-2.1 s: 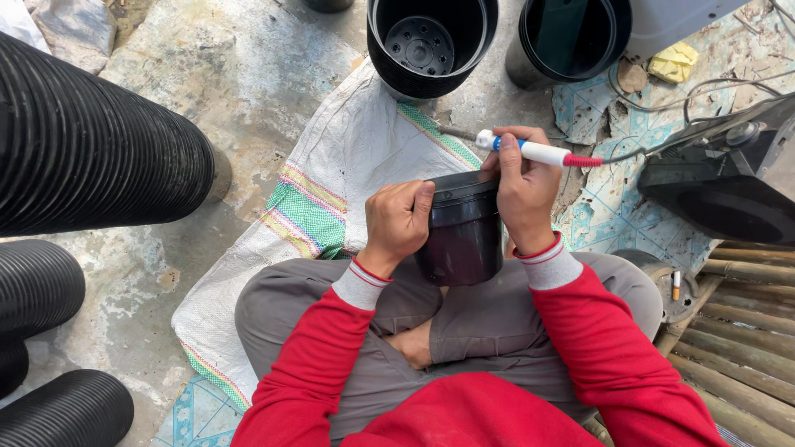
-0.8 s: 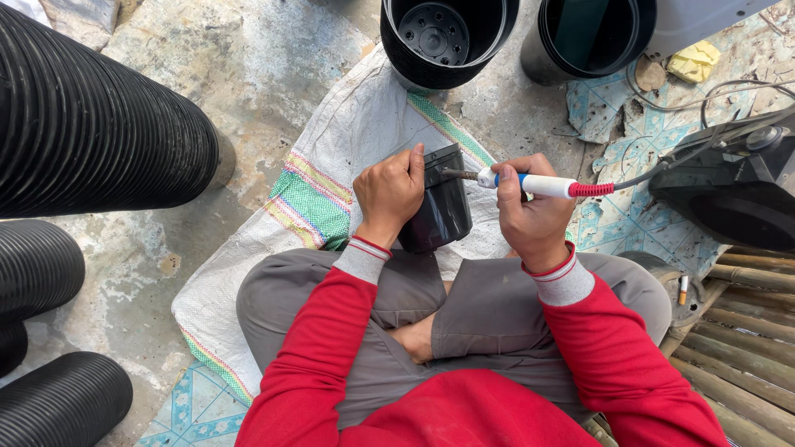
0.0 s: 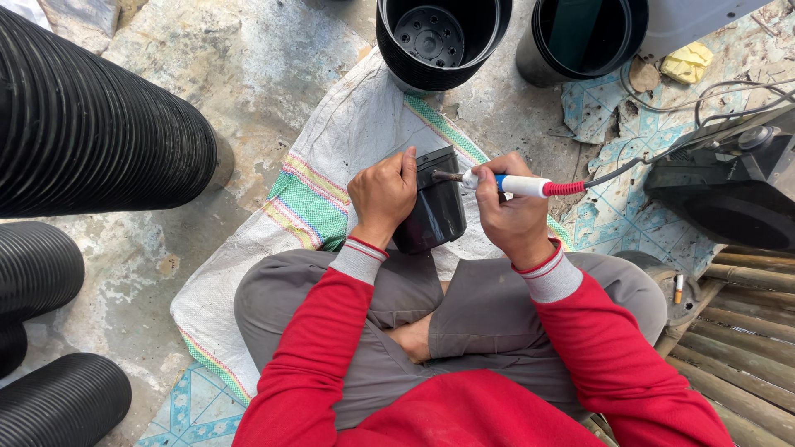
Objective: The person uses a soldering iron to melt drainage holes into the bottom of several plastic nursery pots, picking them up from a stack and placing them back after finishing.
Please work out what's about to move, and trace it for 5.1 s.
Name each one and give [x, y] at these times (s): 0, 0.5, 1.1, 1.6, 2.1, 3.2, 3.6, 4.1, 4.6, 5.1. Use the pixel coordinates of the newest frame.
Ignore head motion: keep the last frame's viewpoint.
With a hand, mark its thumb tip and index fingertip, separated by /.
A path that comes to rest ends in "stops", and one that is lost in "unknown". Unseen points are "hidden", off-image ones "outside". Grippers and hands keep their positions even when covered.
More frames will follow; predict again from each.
white soldering iron: [507, 184] [501, 181] [543, 180] [670, 155] [657, 151] [621, 125] [640, 127] [628, 126] [631, 125] [620, 127]
black plastic nursery pot: [430, 202] [430, 202] [422, 192] [302, 187] outside outside outside outside outside outside
left hand: [413, 149]/[405, 174] [414, 150]/[405, 175] [394, 146]/[390, 169] [188, 178]/[231, 144] outside [439, 29]/[441, 36] [444, 62]/[436, 48] [434, 40]/[424, 40] [428, 43]/[418, 48] [436, 42]/[422, 43]
right hand: [481, 170]/[479, 174] [475, 169]/[474, 173] [521, 159]/[515, 161] [678, 129]/[652, 140] [662, 127]/[635, 141] [629, 102]/[605, 112] [647, 105]/[620, 113] [637, 106]/[611, 115] [639, 105]/[613, 116] [629, 108]/[602, 117]

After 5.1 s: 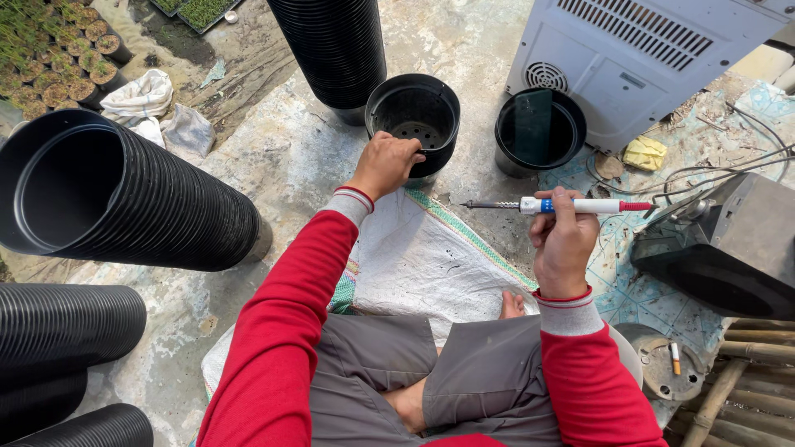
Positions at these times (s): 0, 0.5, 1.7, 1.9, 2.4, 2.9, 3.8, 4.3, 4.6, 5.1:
white soldering iron: [560, 206] [559, 205] [551, 209] [547, 207] [599, 213] [549, 221] [517, 248] [498, 260] stops
black plastic nursery pot: [412, 119] [407, 118] [414, 131] [411, 122] [448, 167] [470, 269] [437, 279] stops
left hand: [423, 156]/[414, 157] [424, 158]/[413, 158] [425, 164]/[416, 164] [421, 153]/[417, 158] [402, 163]/[402, 168] [464, 297]/[458, 262] [421, 232]/[417, 254] [424, 235]/[419, 258] stops
right hand: [563, 191]/[545, 199] [560, 192]/[544, 198] [549, 194]/[534, 202] [547, 194]/[531, 202] [610, 211]/[595, 191] [547, 218]/[543, 195] [502, 238]/[499, 239] [484, 250]/[483, 252] stops

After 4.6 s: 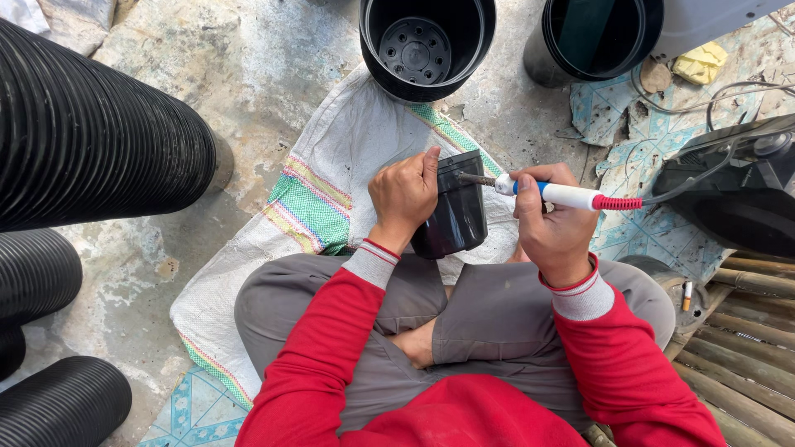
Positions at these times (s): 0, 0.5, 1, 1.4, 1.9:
white soldering iron: [540, 191] [539, 193] [531, 185] [528, 187] [522, 188]
right hand: [523, 178]/[519, 178] [522, 179]/[518, 180] [507, 173]/[505, 178] [502, 175]/[502, 179] [497, 176]/[499, 181]

